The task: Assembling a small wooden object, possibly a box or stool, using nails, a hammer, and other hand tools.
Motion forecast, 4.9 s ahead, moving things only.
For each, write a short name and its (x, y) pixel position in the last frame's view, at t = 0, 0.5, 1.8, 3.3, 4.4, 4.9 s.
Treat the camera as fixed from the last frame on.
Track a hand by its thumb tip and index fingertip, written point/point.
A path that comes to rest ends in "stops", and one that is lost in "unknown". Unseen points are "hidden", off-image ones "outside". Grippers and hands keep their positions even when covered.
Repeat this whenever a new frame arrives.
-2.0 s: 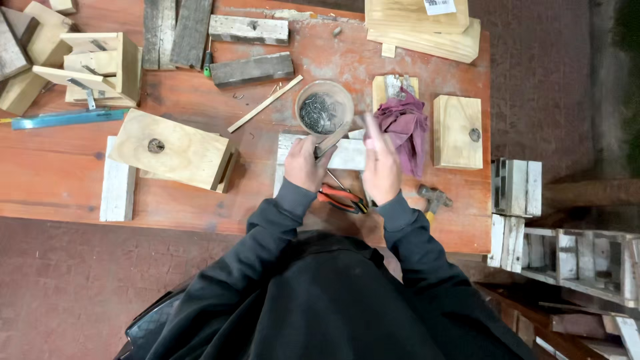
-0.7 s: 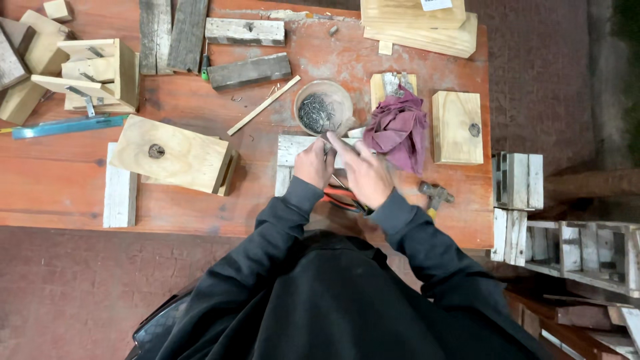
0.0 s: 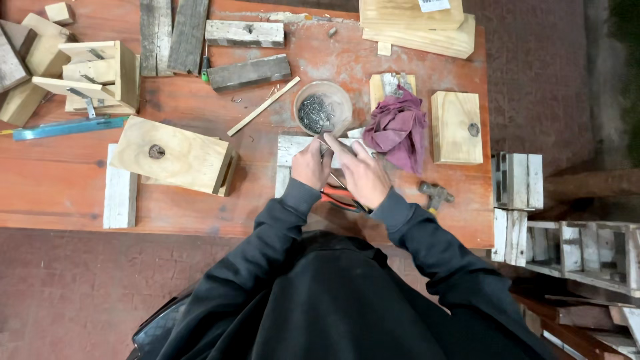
weathered white wooden plank: (338, 134) (338, 134) (329, 137) (328, 144) (345, 143) (334, 157)
folded strip of sandpaper: (332, 141) (333, 144) (347, 130) (331, 138) (358, 116) (356, 117)
left hand: (331, 150)/(324, 140) (332, 152)/(324, 150) (334, 143)/(324, 138) (332, 146)/(323, 144) (347, 151)/(336, 146) (329, 180)/(321, 155)
right hand: (345, 164)/(326, 137) (347, 167)/(327, 143) (354, 151)/(340, 122) (344, 162)/(327, 135) (340, 135)/(361, 111) (332, 146)/(360, 110)

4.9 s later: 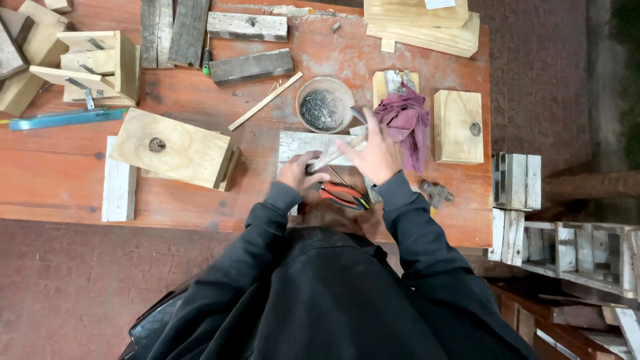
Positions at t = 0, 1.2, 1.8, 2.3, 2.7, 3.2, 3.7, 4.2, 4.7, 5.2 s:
weathered white wooden plank: (335, 155) (317, 155) (316, 156) (315, 153) (320, 154) (327, 149) stops
folded strip of sandpaper: (358, 115) (343, 130) (336, 133) (320, 143) (334, 137) (322, 149) stops
left hand: (329, 177)/(321, 152) (303, 172)/(293, 171) (302, 174)/(292, 165) (300, 172)/(290, 165) (308, 172)/(296, 170) (315, 170)/(302, 168) (317, 171)/(307, 162) (318, 172)/(307, 163) (318, 173)/(308, 165) (313, 175)/(301, 165)
right hand: (333, 144)/(362, 108) (346, 147)/(339, 124) (344, 145)/(331, 127) (330, 162)/(316, 138) (340, 153)/(328, 132) (334, 168)/(318, 144) (336, 167)/(316, 144) (336, 169)/(314, 148) (335, 174)/(315, 146) (340, 166)/(315, 145)

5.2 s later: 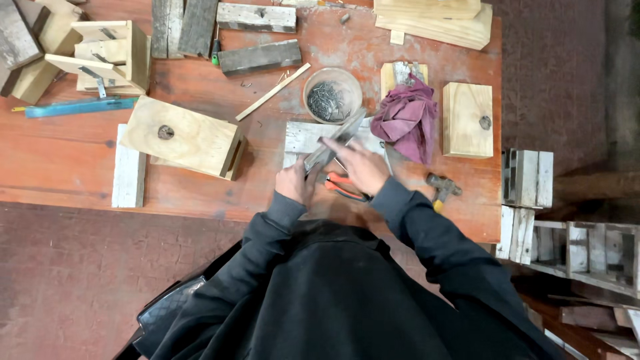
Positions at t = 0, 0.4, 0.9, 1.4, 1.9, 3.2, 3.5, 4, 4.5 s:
folded strip of sandpaper: (327, 143) (357, 123) (361, 119) (358, 120) (356, 122) (321, 149) (321, 150) (358, 121) (352, 124)
right hand: (346, 158)/(322, 136) (369, 139)/(356, 125) (368, 134)/(354, 116) (369, 132)/(349, 115) (362, 135)/(350, 121) (336, 168)/(315, 146) (335, 169)/(315, 147) (365, 135)/(354, 121) (356, 135)/(346, 121)

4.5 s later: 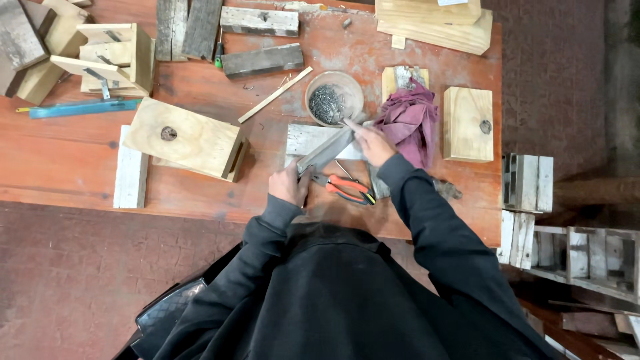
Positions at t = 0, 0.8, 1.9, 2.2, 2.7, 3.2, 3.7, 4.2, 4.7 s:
weathered white wooden plank: (327, 150) (330, 146) (312, 151) (308, 148) (318, 159) (349, 127) (368, 114) stops
folded strip of sandpaper: (351, 125) (324, 143) (381, 147) (384, 163) (359, 141) (360, 117) (390, 89) (392, 90) (386, 97)
left hand: (313, 170)/(300, 163) (314, 168)/(304, 158) (293, 163)/(287, 174) (273, 159)/(271, 165) (315, 152)/(304, 147) (365, 128)/(353, 91) (366, 125)/(355, 127) stops
right hand: (355, 135)/(345, 121) (338, 161)/(318, 138) (383, 156)/(380, 138) (382, 167)/(382, 150) (360, 150)/(359, 127) (372, 136)/(354, 114) (401, 111)/(391, 87) (403, 110)/(390, 83) (395, 120)/(380, 91)

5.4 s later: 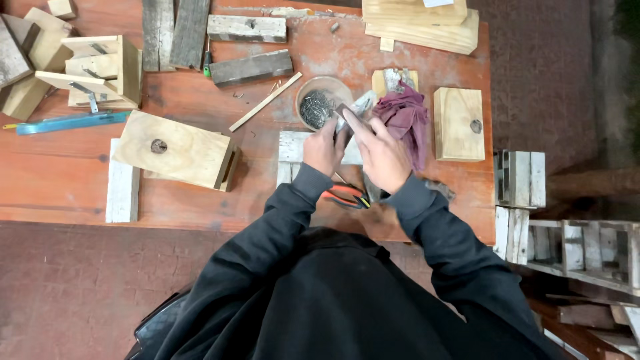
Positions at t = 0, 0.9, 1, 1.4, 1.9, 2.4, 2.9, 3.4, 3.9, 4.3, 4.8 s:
weathered white wooden plank: (355, 112) (348, 120) (349, 121) (354, 111) (353, 111) (350, 117) (351, 120) (351, 119) (306, 139) (303, 175) (321, 196)
folded strip of sandpaper: (346, 114) (366, 101) (367, 102) (344, 113) (341, 117) (356, 106) (370, 98) (391, 95) (399, 171) (401, 179) (401, 179)
left hand: (347, 129)/(338, 127) (347, 128)/(336, 128) (349, 130)/(338, 128) (346, 130)/(337, 129) (343, 129)/(335, 122) (347, 129)/(338, 127) (349, 132)/(338, 131) (346, 132)/(335, 135) (291, 126)/(287, 130) (269, 164)/(268, 161) (287, 205)/(273, 187)
right hand: (361, 143)/(344, 115) (374, 128)/(361, 97) (374, 126)/(364, 97) (362, 140)/(343, 111) (356, 141)/(337, 112) (369, 131)/(348, 101) (381, 121)/(366, 94) (396, 118)/(381, 88) (396, 178)/(404, 167) (328, 212)/(345, 170) (350, 219)/(356, 184)

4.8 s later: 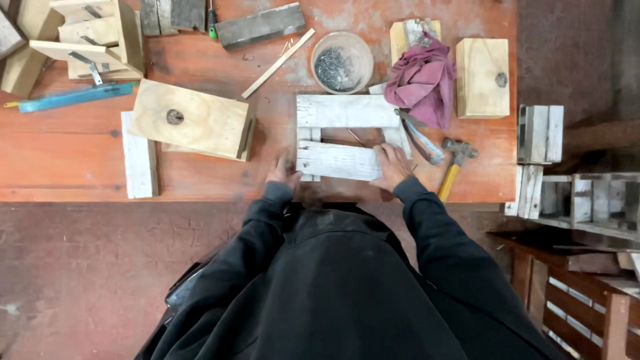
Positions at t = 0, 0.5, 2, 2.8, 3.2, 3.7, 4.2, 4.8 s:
weathered white wooden plank: (339, 161) (338, 154) (344, 144) stops
orange-handled pliers: (368, 159) (368, 159) (368, 159) (367, 179) (366, 178) (366, 185) (433, 160) (450, 143)
black and yellow screwdriver: (356, 138) (356, 138) (356, 138) (356, 138) (356, 138) (356, 138) (356, 138) (373, 173)
left hand: (304, 172)/(288, 154) (307, 169)/(295, 146) (313, 163)/(287, 137) (315, 161)/(311, 131) (314, 162)/(308, 131) (312, 162)/(307, 132) (337, 157)/(332, 157) (377, 195)/(368, 195)
right hand: (370, 182)/(375, 146) (372, 174)/(373, 136) (365, 177)/(369, 163) (377, 195)/(383, 184) (372, 192)/(363, 169) (360, 197)/(351, 186) (424, 173)/(432, 151) (430, 146)/(440, 136)

